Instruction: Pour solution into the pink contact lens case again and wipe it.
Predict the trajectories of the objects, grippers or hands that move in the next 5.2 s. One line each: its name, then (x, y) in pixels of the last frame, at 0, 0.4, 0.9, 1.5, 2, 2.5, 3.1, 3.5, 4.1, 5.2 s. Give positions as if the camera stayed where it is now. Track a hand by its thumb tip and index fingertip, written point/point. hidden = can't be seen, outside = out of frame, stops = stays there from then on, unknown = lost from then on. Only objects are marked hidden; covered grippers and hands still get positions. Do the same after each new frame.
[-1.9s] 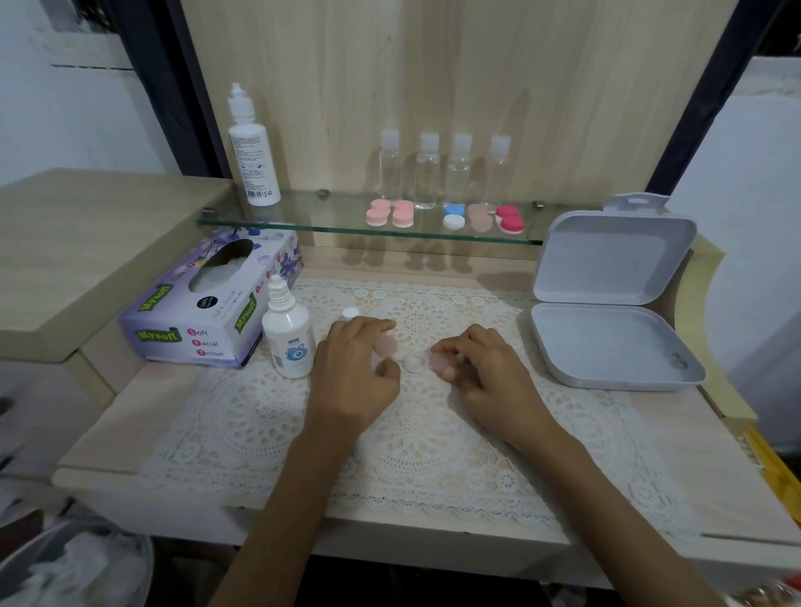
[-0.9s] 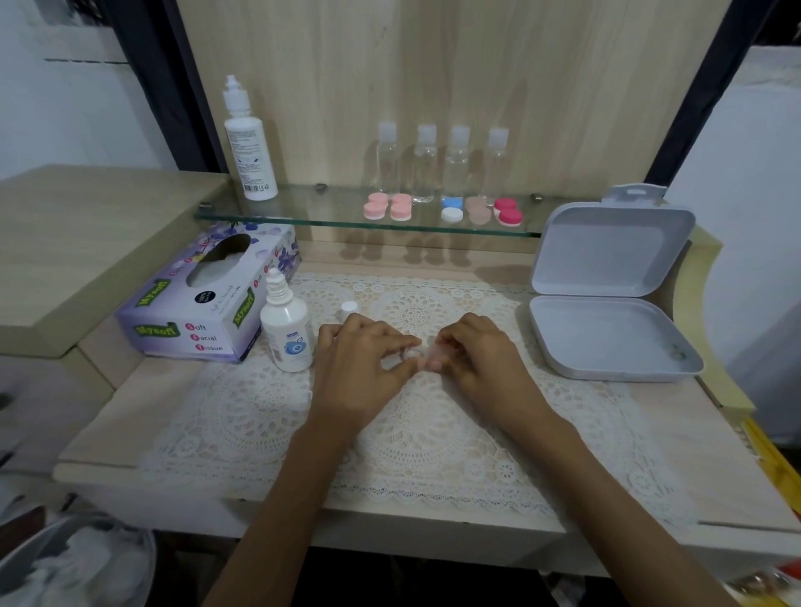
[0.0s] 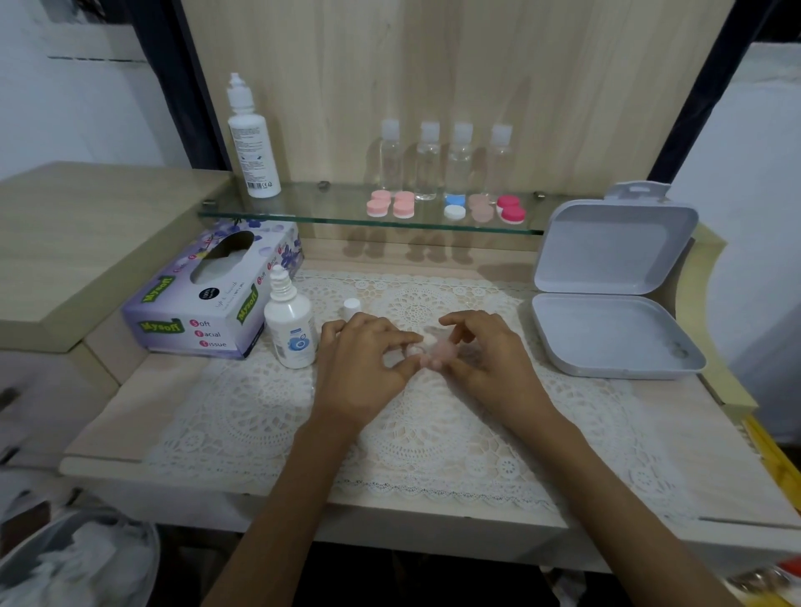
clear contact lens case base: (427, 357) (428, 354) (427, 354) (430, 352) (430, 353) (434, 352) (510, 343) (590, 325) (598, 327) (430, 360)
pink lens case lid: (442, 353) (443, 350) (443, 349) (454, 329) (443, 332) stops
left hand: (430, 349)/(421, 330) (430, 351)/(421, 331) (430, 354)/(422, 333) (431, 351)/(424, 333) (433, 352)/(424, 334) (431, 354)/(419, 321) (428, 349)/(407, 306) (429, 348)/(408, 305) (429, 349)/(409, 305) (431, 363)/(429, 328)
right hand: (423, 358)/(436, 319) (434, 358)/(434, 315) (428, 357)/(431, 324) (456, 332)/(448, 320) (447, 334)/(444, 326) (442, 357)/(447, 340) (503, 344)/(513, 327) (581, 327)/(593, 321) (600, 342)/(599, 318) (444, 359)/(448, 346)

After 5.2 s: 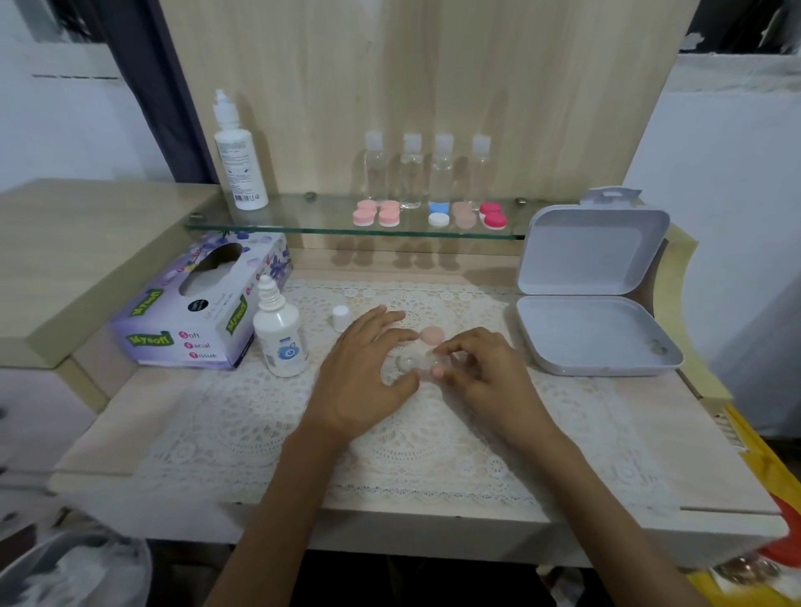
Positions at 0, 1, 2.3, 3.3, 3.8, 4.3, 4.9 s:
clear contact lens case base: (418, 364) (420, 363) (420, 363) (420, 365) (434, 362) stops
white tissue: hidden hidden (223, 249) (367, 287) (407, 378) (416, 352) (417, 351)
left hand: (418, 367)/(417, 333) (218, 274)/(225, 272) (188, 235)/(204, 224) (354, 272)/(368, 241) (402, 358)/(411, 357) (415, 362)/(417, 354) (412, 367)/(415, 360)

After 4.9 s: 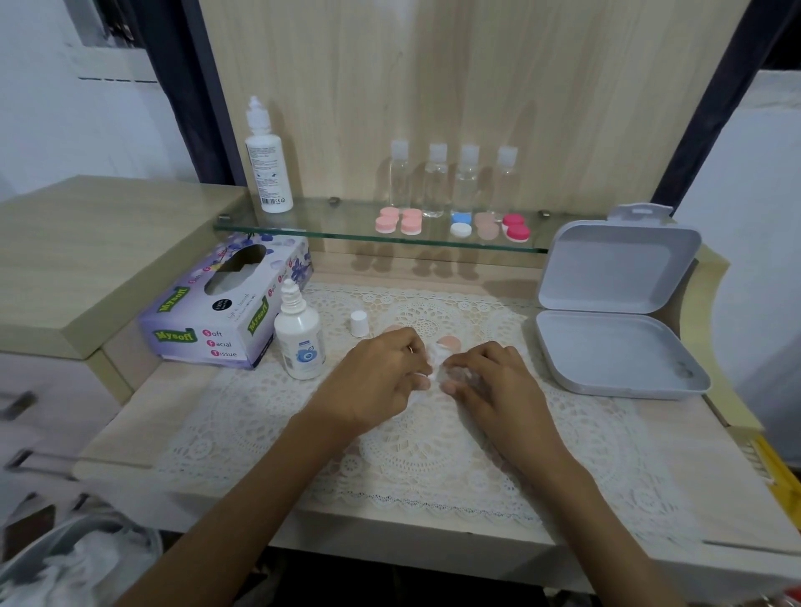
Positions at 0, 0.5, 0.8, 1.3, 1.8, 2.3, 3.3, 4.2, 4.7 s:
clear contact lens case base: (444, 375) (444, 375) (444, 376) (446, 376) (448, 376) (447, 375) (443, 374) (430, 372) (423, 370)
white tissue: (433, 360) (433, 362) (421, 366) (430, 364) (429, 360) (424, 362) (413, 369) (431, 360) (467, 356)
left hand: (427, 377)/(430, 369) (429, 378)/(427, 374) (420, 356)/(420, 356) (434, 369)/(437, 361) (436, 387)/(436, 368) (430, 379)/(437, 368) (436, 379)/(432, 355) (427, 369)/(429, 347) (430, 380)/(436, 352)
right hand: (445, 380)/(442, 361) (446, 381)/(443, 363) (444, 381)/(442, 360) (445, 381)/(445, 367) (448, 382)/(444, 367) (442, 384)/(442, 366) (452, 378)/(445, 355) (450, 363)/(445, 343) (486, 350)/(483, 352)

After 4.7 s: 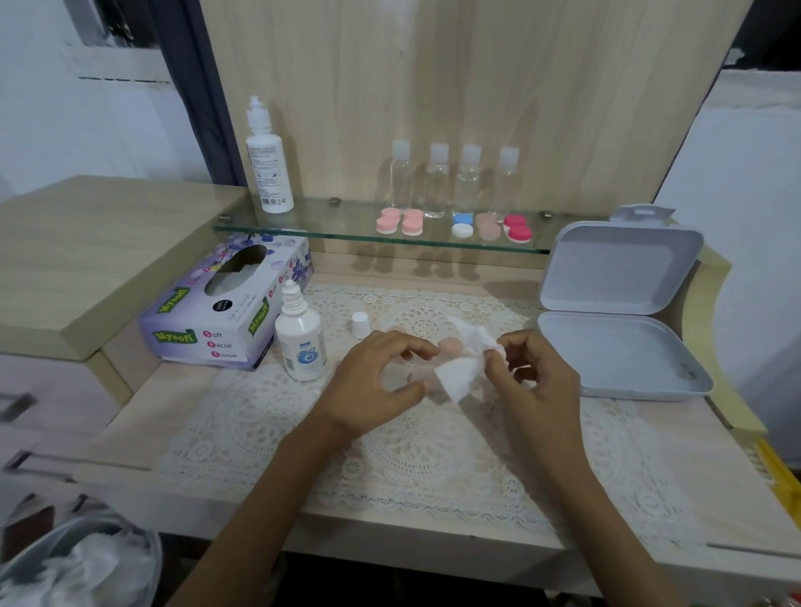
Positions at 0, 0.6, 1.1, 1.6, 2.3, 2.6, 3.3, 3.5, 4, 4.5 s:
white tissue: (469, 358) (464, 375) (450, 376) (452, 379) (467, 373) (479, 370) (472, 383) (473, 384) (486, 387) (491, 374)
left hand: (431, 382)/(437, 354) (435, 390)/(435, 370) (431, 390)/(434, 366) (430, 390)/(431, 364) (431, 390)/(433, 364) (433, 387)/(439, 363) (435, 383)/(435, 354) (434, 385)/(435, 354) (433, 386)/(435, 356) (433, 389)/(437, 367)
right hand: (488, 352)/(485, 354) (473, 380)/(464, 366) (447, 388)/(448, 379) (448, 389)/(452, 381) (459, 371)/(458, 375) (481, 359)/(471, 345) (459, 376)/(443, 369) (462, 378)/(448, 362) (465, 375)/(461, 369) (483, 357)/(475, 354)

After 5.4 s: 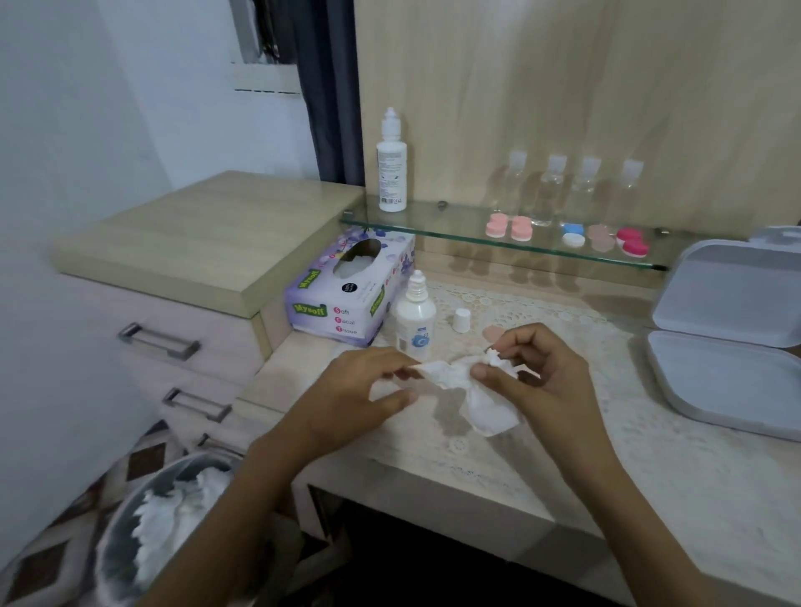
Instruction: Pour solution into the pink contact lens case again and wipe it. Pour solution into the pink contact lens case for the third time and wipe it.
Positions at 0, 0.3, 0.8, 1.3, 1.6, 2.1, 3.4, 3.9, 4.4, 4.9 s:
white tissue: (477, 386) (319, 401) (129, 477) (188, 510) (198, 513) hidden hidden hidden hidden hidden
small white solution bottle with blue logo: (416, 320) (416, 320) (416, 320) (416, 320) (416, 320) (416, 320) (414, 324) (448, 354) (459, 363) (466, 355)
left hand: (418, 393)/(419, 376) (266, 391)/(279, 375) (93, 481)/(109, 459) (114, 528)/(124, 511) (117, 539)/(131, 519) (142, 485)/(153, 472) (430, 342)/(420, 302) (458, 376)/(460, 326) (463, 378)/(481, 336) (469, 368)/(485, 333)
right hand: (472, 371)/(492, 354) (316, 390)/(330, 376) (149, 453)/(137, 444) (222, 509)/(210, 514) (232, 526)/(215, 533) (145, 482)/(133, 464) (523, 389)/(526, 368) stops

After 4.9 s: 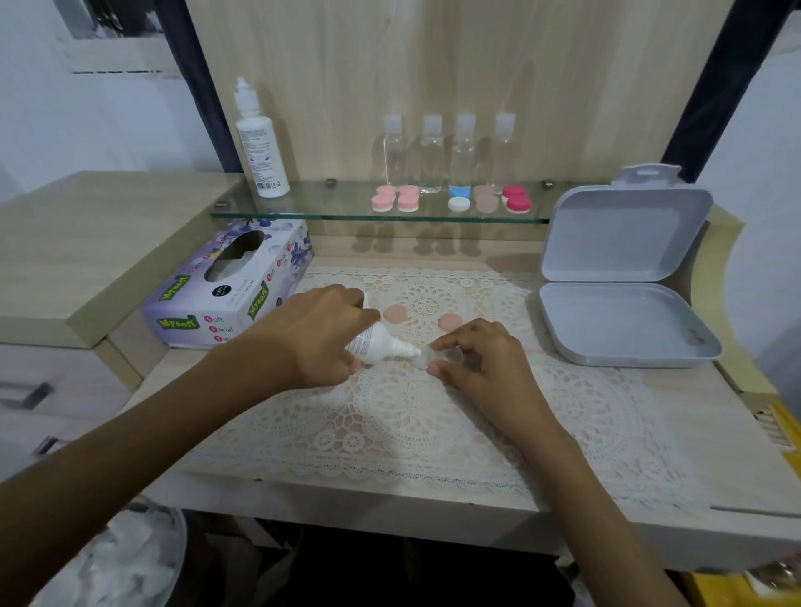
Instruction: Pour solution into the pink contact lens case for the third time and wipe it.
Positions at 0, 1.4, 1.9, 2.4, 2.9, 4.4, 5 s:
small white solution bottle with blue logo: (367, 342) (350, 333) (377, 344) (398, 340) (398, 341) (296, 316) (298, 319)
left hand: (367, 355)/(382, 315) (367, 363)/(356, 315) (384, 364)/(391, 309) (396, 349)/(417, 308) (396, 342)/(416, 305) (320, 326)/(278, 292) (400, 319)/(411, 291)
right hand: (426, 363)/(429, 340) (426, 363)/(430, 342) (447, 367)/(440, 320) (447, 368)/(442, 318) (446, 369)/(442, 321) (446, 370)/(439, 336) (444, 368)/(436, 345)

